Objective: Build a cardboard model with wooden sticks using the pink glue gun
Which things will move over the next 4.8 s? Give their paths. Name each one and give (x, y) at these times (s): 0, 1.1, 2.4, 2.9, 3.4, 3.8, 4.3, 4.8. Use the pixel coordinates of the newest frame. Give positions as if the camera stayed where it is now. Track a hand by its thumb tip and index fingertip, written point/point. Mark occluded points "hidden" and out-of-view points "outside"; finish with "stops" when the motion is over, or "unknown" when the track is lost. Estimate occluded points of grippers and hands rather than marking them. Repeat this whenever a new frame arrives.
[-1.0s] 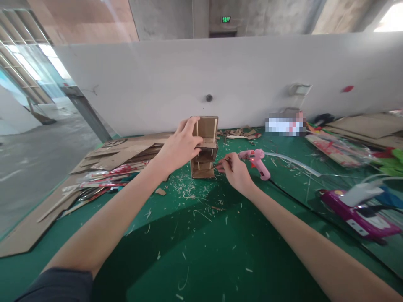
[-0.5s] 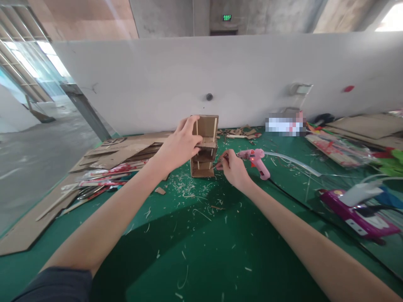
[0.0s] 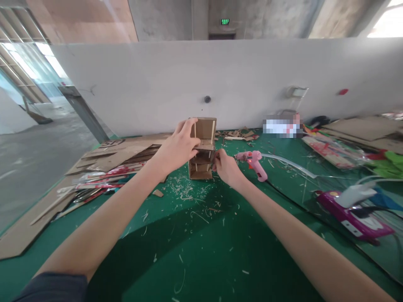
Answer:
thin brown pencil-like stick: (215, 160) (223, 149) hidden hidden hidden hidden hidden hidden
right hand: (217, 158)/(216, 158) (220, 150)/(217, 151) (212, 157)/(213, 149) (216, 156)/(217, 168) (208, 173)/(204, 175) (208, 171)/(204, 175) (206, 168)/(205, 172) unknown

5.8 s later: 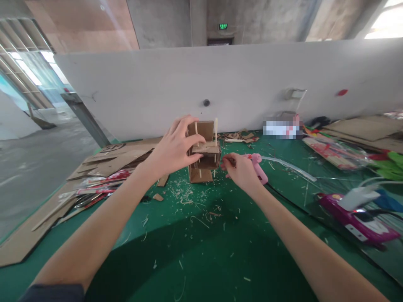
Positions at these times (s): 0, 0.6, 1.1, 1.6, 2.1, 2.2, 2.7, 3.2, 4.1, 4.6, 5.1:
small cardboard box with two wooden sticks: (205, 156) (170, 198) (168, 197) (175, 198) (182, 199) (191, 194) (192, 190) (194, 192) (211, 220) stops
thin brown pencil-like stick: (229, 159) (225, 167) (221, 174) (220, 175) (218, 176) (217, 179) (213, 179) (213, 173) (212, 162) (211, 165) hidden
left hand: (200, 154)/(203, 145) (174, 186)/(180, 177) (145, 223)/(167, 173) unknown
right hand: (225, 160)/(221, 162) (219, 165)/(216, 168) (217, 173)/(214, 168) (216, 174)/(212, 170) (216, 176)/(213, 171) (216, 179)/(212, 175) (214, 178)/(210, 172) (218, 170)/(213, 167) (213, 147)/(211, 157) (216, 145)/(221, 162) (209, 154)/(216, 167)

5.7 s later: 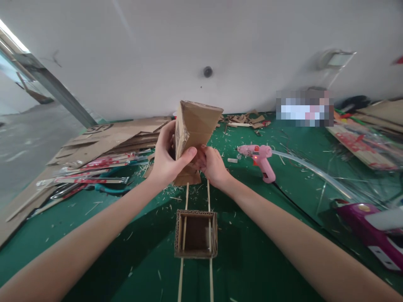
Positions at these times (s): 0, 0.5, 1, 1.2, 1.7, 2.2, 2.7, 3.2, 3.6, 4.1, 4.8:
tall folded cardboard shell: (195, 138) (191, 137) (206, 130) (208, 130) (208, 130) (210, 130) (211, 129) (210, 128) (207, 126) (208, 129) (210, 128)
left hand: (198, 154)/(184, 124) (194, 148)/(179, 124) (213, 156)/(197, 114) (214, 148)/(201, 114) (215, 152)/(201, 116) (216, 152)/(205, 115) (217, 153)/(205, 116) (216, 152)/(205, 111) (210, 148)/(201, 111) (208, 153)/(202, 113) (207, 153)/(204, 112)
right hand: (200, 144)/(206, 158) (198, 144)/(193, 160) (212, 160)/(205, 164) (209, 159)/(207, 164) (210, 159)/(208, 161) (212, 161)/(204, 161) (213, 158)/(206, 161) (217, 160)/(211, 165) (216, 156)/(206, 159) (201, 158)/(195, 162) (190, 163)/(183, 155)

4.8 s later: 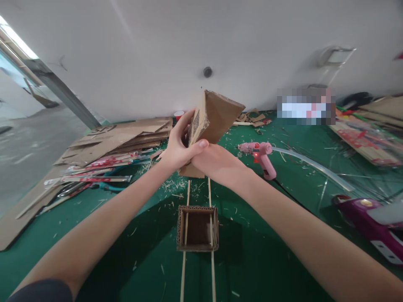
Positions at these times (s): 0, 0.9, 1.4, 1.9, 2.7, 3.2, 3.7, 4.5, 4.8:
tall folded cardboard shell: (210, 127) (199, 133) (197, 133) (189, 122) (181, 120) (183, 122) (177, 118) (204, 128) (208, 127)
left hand: (207, 149)/(203, 111) (177, 131)/(189, 122) (182, 133)/(188, 119) (176, 129)/(178, 109) (181, 125)/(168, 103) (172, 127)/(170, 105) (171, 119)/(167, 102) (199, 136)/(197, 114) (202, 141)/(199, 114)
right hand: (191, 161)/(184, 153) (189, 153)/(187, 155) (193, 135)/(194, 140) (209, 159)/(204, 148) (212, 138)/(207, 138) (213, 133)/(210, 134) unknown

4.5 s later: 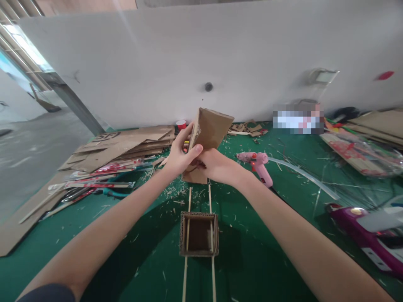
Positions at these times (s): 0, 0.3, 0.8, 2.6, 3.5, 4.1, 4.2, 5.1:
tall folded cardboard shell: (206, 139) (209, 139) (207, 140) (183, 134) (202, 141) (205, 142) (202, 141) (199, 151)
pink glue gun: (258, 163) (258, 163) (258, 163) (258, 163) (258, 163) (258, 163) (258, 163) (248, 176)
left hand: (202, 147)/(200, 126) (204, 151)/(202, 127) (203, 150)/(202, 128) (170, 118)/(184, 126) (191, 132)/(190, 127) (207, 163)/(189, 128) (201, 163)/(187, 128) (189, 171)/(204, 136)
right hand: (201, 165)/(193, 169) (198, 163)/(192, 168) (193, 161)/(188, 163) (200, 162)/(196, 164) (208, 159)/(206, 157) (228, 188)/(234, 194) (249, 199)/(267, 208) (240, 180)/(241, 181)

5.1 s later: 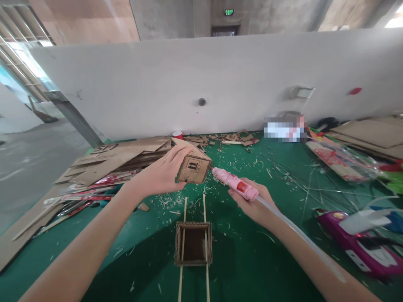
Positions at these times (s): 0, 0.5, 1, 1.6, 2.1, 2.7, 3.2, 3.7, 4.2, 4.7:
pink glue gun: (238, 185) (235, 184) (232, 190) (227, 196) (223, 201) (223, 200) (225, 197) (228, 194) (223, 197) (221, 200)
left hand: (184, 182)/(197, 149) (185, 181)/(200, 156) (184, 179)/(198, 156) (185, 180)/(197, 155) (185, 180)/(198, 155) (187, 180)/(199, 155) (187, 181)/(199, 156) stops
right hand: (231, 189)/(232, 190) (230, 189)/(232, 188) (231, 195)/(233, 195) (227, 200)/(229, 199) (227, 204)/(229, 204) (227, 204)/(227, 204) (227, 202)/(227, 201) (230, 198)/(232, 200) (227, 202)/(230, 204) (226, 205)/(228, 204)

